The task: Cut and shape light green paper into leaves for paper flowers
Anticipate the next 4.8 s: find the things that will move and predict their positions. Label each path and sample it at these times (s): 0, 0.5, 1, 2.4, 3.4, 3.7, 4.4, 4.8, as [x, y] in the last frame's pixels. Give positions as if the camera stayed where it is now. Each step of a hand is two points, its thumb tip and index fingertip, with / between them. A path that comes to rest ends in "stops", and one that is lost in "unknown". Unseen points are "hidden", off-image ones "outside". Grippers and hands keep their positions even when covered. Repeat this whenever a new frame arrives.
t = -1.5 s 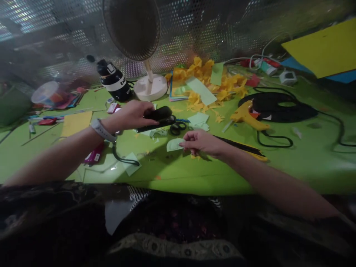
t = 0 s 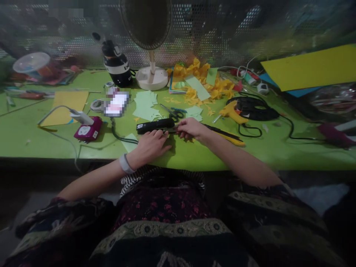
black stapler: [156, 126] [156, 126] [156, 126] [149, 122] stops
folded light green paper leaf: [174, 128] [175, 127] [176, 126] [167, 121] stops
left hand: [170, 146]/[167, 134] [171, 146]/[165, 134] [171, 145]/[166, 134] [145, 127]/[149, 118] [144, 128]/[149, 119] [144, 128]/[148, 119] [152, 134]/[155, 130] [153, 131]/[158, 130]
right hand: [172, 130]/[177, 130] [173, 130]/[178, 128] [173, 130]/[178, 124] [167, 126]/[168, 119] stops

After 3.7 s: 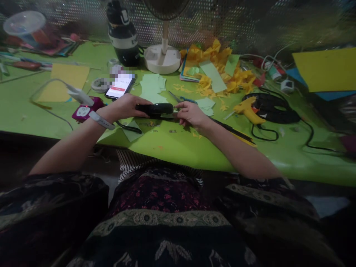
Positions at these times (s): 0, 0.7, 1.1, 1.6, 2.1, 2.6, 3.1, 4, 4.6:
folded light green paper leaf: [175, 111] [175, 111] [175, 111] [175, 111] [175, 111] [176, 111] [175, 115] [169, 120] [169, 119]
left hand: [148, 116]/[153, 106] [157, 123]/[160, 119] [157, 120]/[163, 119] [158, 121]/[162, 120] [159, 121]/[160, 120] [172, 91]/[167, 97] [168, 116]/[162, 116] [168, 121]/[167, 126] [168, 121]/[166, 125]

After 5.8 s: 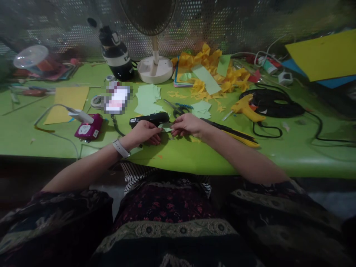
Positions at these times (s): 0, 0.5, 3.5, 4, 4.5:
black stapler: [150, 119] [150, 119] [157, 122] stops
folded light green paper leaf: [166, 127] [169, 122] [172, 120] stops
left hand: [165, 130]/[160, 137] [152, 106]/[150, 115] [169, 106]/[170, 108] stops
right hand: [170, 129]/[171, 127] [170, 124]/[171, 123] [171, 123]/[171, 119] stops

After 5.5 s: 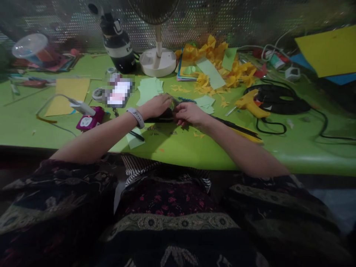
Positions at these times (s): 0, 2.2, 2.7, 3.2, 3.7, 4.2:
black stapler: [159, 116] [180, 108] [181, 106] [163, 115] [159, 112] [157, 110]
left hand: [171, 99]/[173, 103] [186, 109]/[186, 98] [181, 114]/[184, 98] [178, 98]/[180, 93] [165, 119]/[167, 112] [161, 116]/[159, 112]

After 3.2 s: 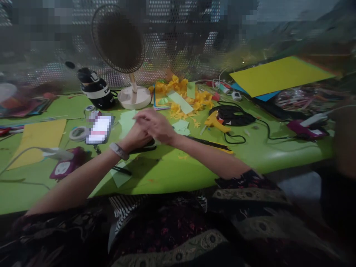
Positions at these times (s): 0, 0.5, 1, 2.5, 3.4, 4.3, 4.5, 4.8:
black stapler: [146, 145] [142, 143] [140, 142] hidden [154, 113] stops
folded light green paper leaf: hidden [156, 140] [158, 136] [167, 111] [156, 132] [160, 137] [160, 138] [159, 141]
left hand: [157, 129]/[158, 123] [148, 149]/[149, 141] [144, 147]/[141, 143] [164, 113]/[164, 110] [157, 131]/[157, 125] [160, 139]/[163, 131] [162, 144]/[163, 132] [163, 146]/[162, 135]
right hand: [134, 121]/[133, 123] [158, 143]/[160, 143] [163, 137]/[165, 138] [172, 113]/[174, 117] [160, 136]/[160, 134] [161, 141]/[157, 135] [162, 142]/[157, 136] [162, 144]/[157, 138]

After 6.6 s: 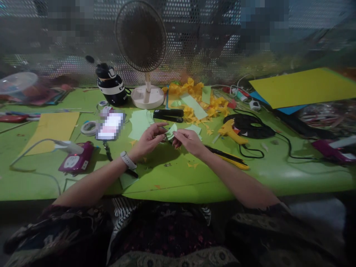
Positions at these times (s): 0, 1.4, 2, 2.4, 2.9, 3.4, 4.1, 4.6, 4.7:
right hand: [170, 133]/[173, 142] [172, 135]/[174, 139] [173, 135]/[175, 139] [173, 135]/[173, 127] [172, 135]/[172, 130] [173, 134]/[172, 130] [174, 137]/[172, 130] [173, 136]/[168, 134] [172, 136]/[167, 134]

